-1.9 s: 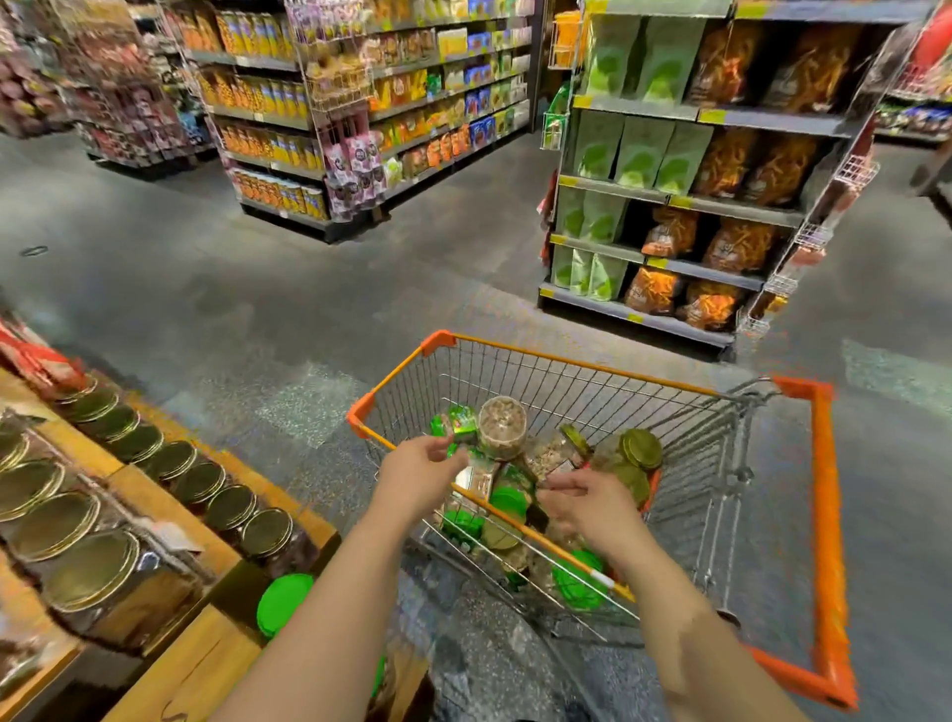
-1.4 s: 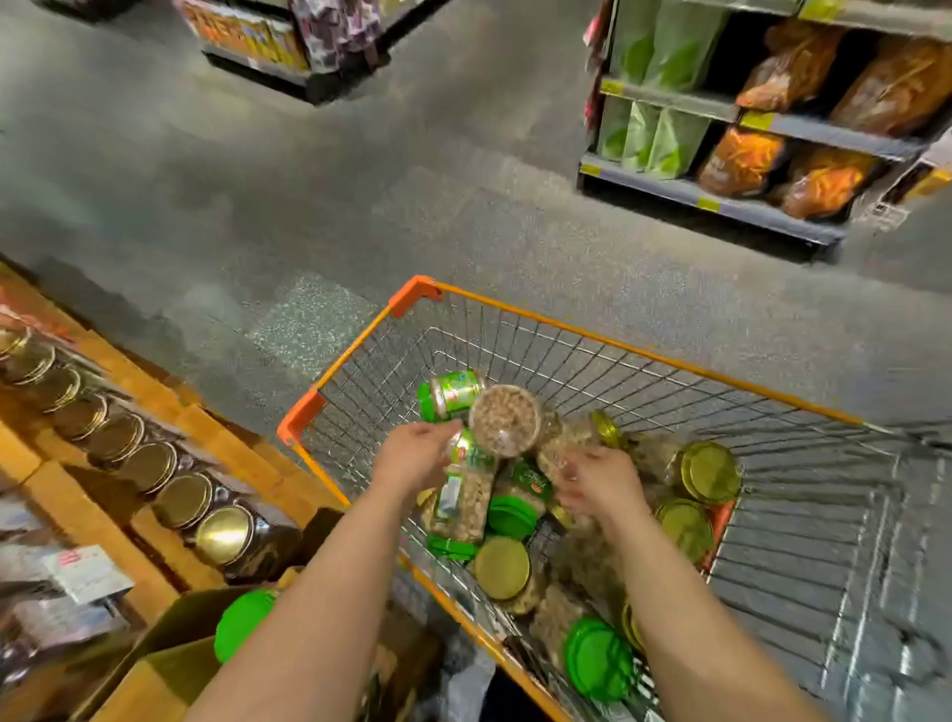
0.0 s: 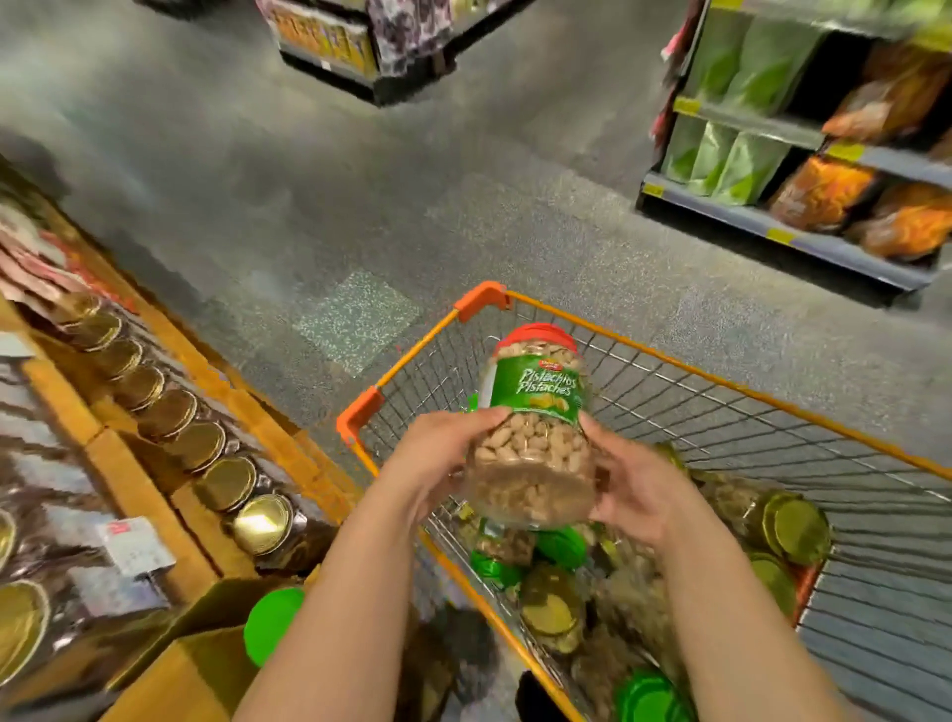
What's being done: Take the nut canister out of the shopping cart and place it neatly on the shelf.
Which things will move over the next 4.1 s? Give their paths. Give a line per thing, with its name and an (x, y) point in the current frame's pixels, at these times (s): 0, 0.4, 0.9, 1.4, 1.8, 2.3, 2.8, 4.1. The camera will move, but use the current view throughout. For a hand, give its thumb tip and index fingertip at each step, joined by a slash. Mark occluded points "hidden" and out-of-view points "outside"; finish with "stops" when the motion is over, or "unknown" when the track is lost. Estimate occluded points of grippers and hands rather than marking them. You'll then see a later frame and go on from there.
red-lidded pistachio jar: (531, 424) outside hidden hidden hidden hidden hidden hidden
left hand: (501, 424)/(498, 448) outside unknown
right hand: (565, 429)/(551, 441) outside unknown

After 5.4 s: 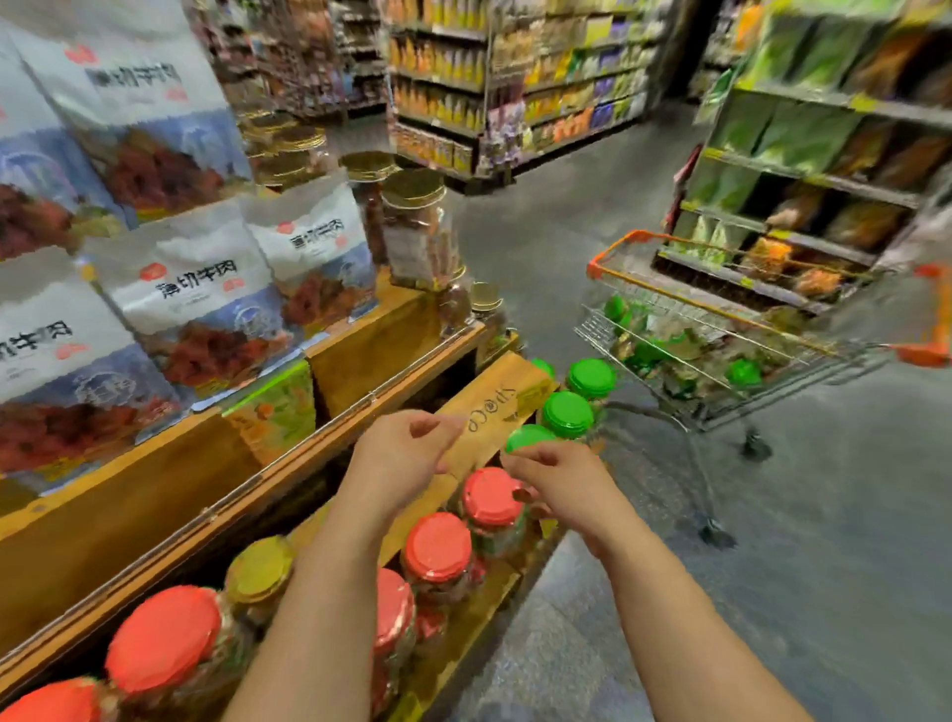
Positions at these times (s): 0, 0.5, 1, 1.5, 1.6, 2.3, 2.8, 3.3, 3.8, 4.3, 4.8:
green-lidded nut jar: hidden hidden hidden (669, 304) (669, 304) (647, 337) (652, 315) (671, 231) (657, 237) (596, 319) (447, 340)
left hand: (478, 403)/(475, 425) (886, 312)/(860, 332) (794, 216)/(782, 229) (697, 245)/(682, 254) (683, 251)/(665, 259) (650, 318)/(634, 323) (650, 301)/(633, 309) (654, 224)/(647, 250) (621, 234)/(623, 269) (556, 329)/(553, 368) (406, 385)/(416, 399)
right hand: (518, 461)/(520, 473) (900, 369)/(893, 370) (839, 265)/(834, 267) (741, 267)/(738, 268) (722, 275)/(718, 277) (661, 326)/(661, 335) (668, 316)/(661, 308) (682, 243)/(677, 224) (675, 244)/(641, 225) (645, 292)/(582, 289) (508, 364)/(427, 298)

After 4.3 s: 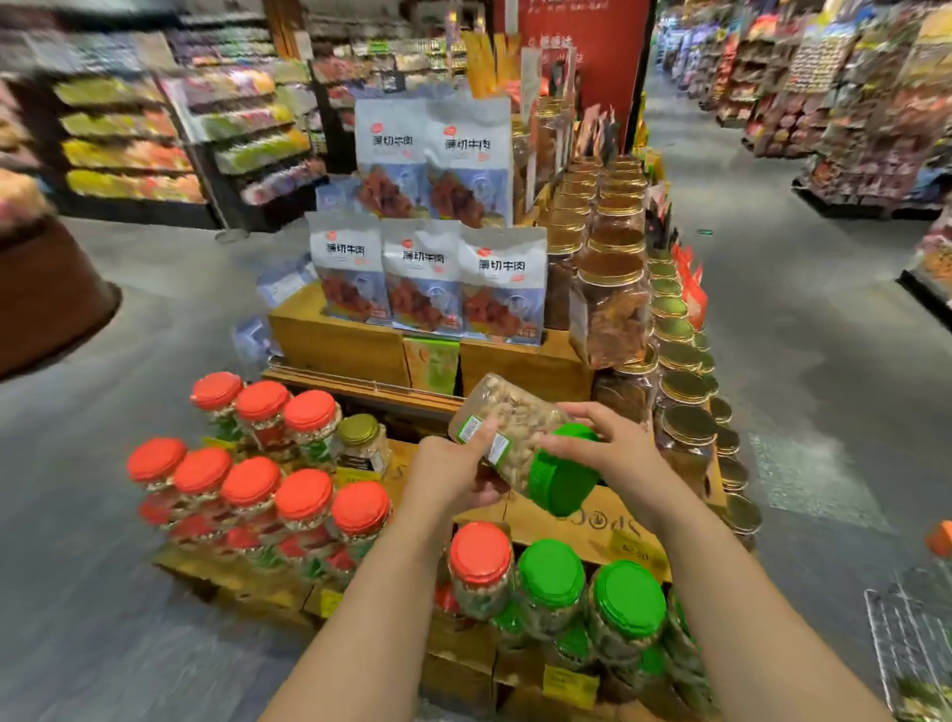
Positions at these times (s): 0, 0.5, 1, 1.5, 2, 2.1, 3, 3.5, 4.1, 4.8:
green-lidded nut jar: (524, 444) (462, 378) (414, 412) (410, 429) (406, 445) stops
left hand: (497, 422)/(489, 459) (421, 378)/(433, 399) (388, 413)/(393, 434) (387, 414)/(392, 430) (395, 436)/(391, 459) (394, 437)/(389, 461) (500, 407)/(500, 406) outside/(935, 681) outside outside
right hand: (540, 445)/(548, 413) (450, 413)/(472, 334) (391, 425)/(423, 376) (390, 438)/(425, 409) (389, 455)/(421, 428) (389, 456)/(424, 427) (501, 471)/(521, 459) outside outside outside

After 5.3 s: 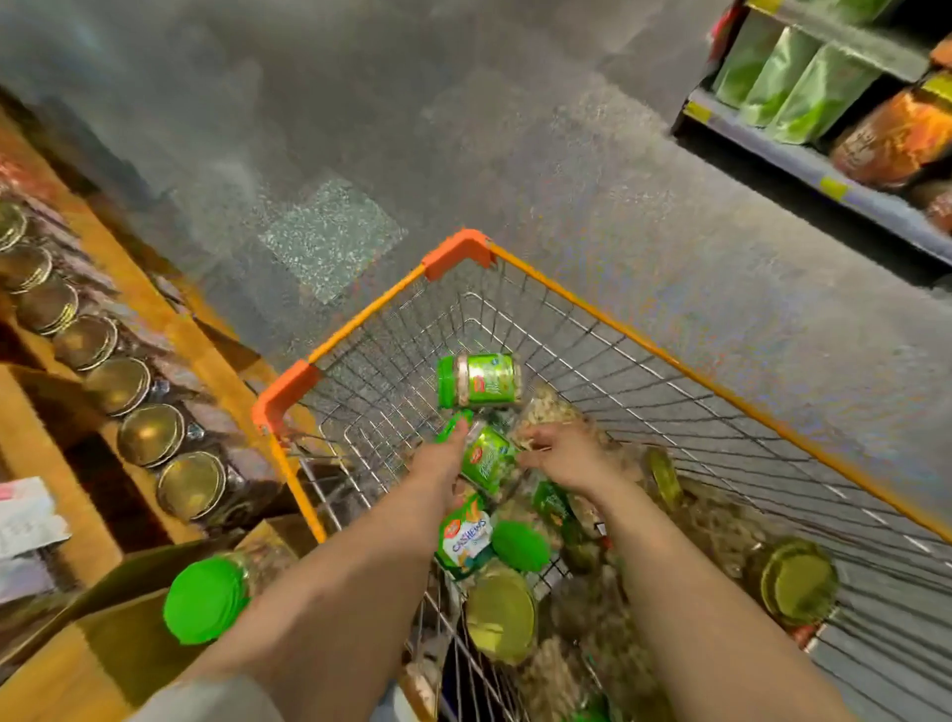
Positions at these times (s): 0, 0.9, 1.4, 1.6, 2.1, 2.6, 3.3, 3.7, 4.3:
green-lidded nut jar: (480, 454) (461, 447) (295, 487) outside hidden hidden outside outside outside
left hand: (466, 410)/(460, 452) (458, 399)/(461, 429) (216, 452)/(267, 478) outside unknown
right hand: (513, 461)/(516, 439) (466, 438)/(476, 405) (294, 527)/(338, 445) outside unknown

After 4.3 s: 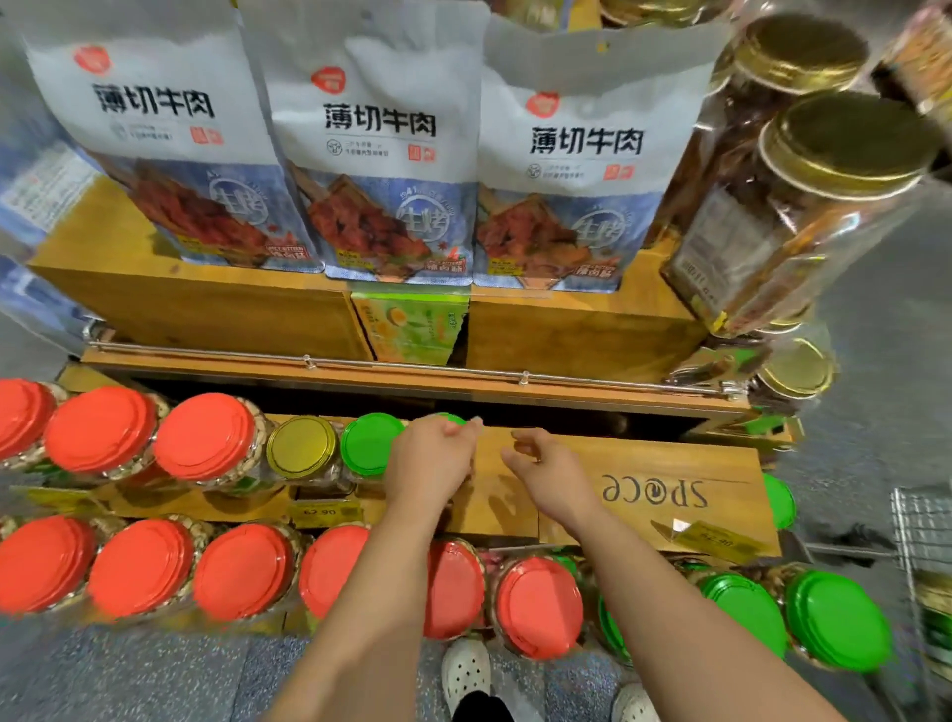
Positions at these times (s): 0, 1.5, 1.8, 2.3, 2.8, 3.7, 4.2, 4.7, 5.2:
green-lidded nut jar: outside outside outside outside outside outside outside (690, 493) (543, 461)
left hand: (478, 415)/(467, 455) outside outside outside outside outside outside (685, 486)/(645, 488) (530, 466)/(522, 460)
right hand: (504, 449)/(512, 433) outside outside outside outside outside outside (721, 473)/(691, 460) (554, 460)/(559, 449)

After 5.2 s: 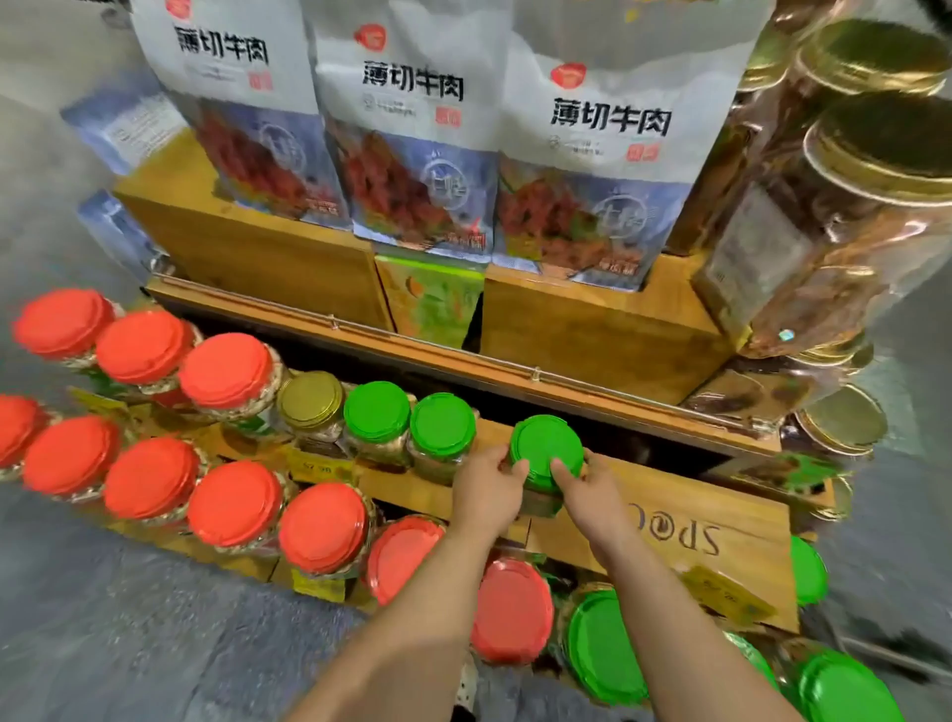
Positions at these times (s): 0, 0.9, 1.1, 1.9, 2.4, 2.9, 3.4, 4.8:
green-lidded nut jar: (543, 462) (512, 449) hidden hidden hidden hidden hidden (507, 457)
green-lidded nut jar: outside outside outside outside outside outside outside (842, 457)
left hand: (525, 460)/(519, 454) (497, 431)/(486, 416) (590, 412)/(583, 405) outside outside outside outside (928, 484)/(721, 465)
right hand: (552, 460)/(561, 452) (529, 453)/(565, 433) (621, 460)/(680, 444) outside outside outside outside outside

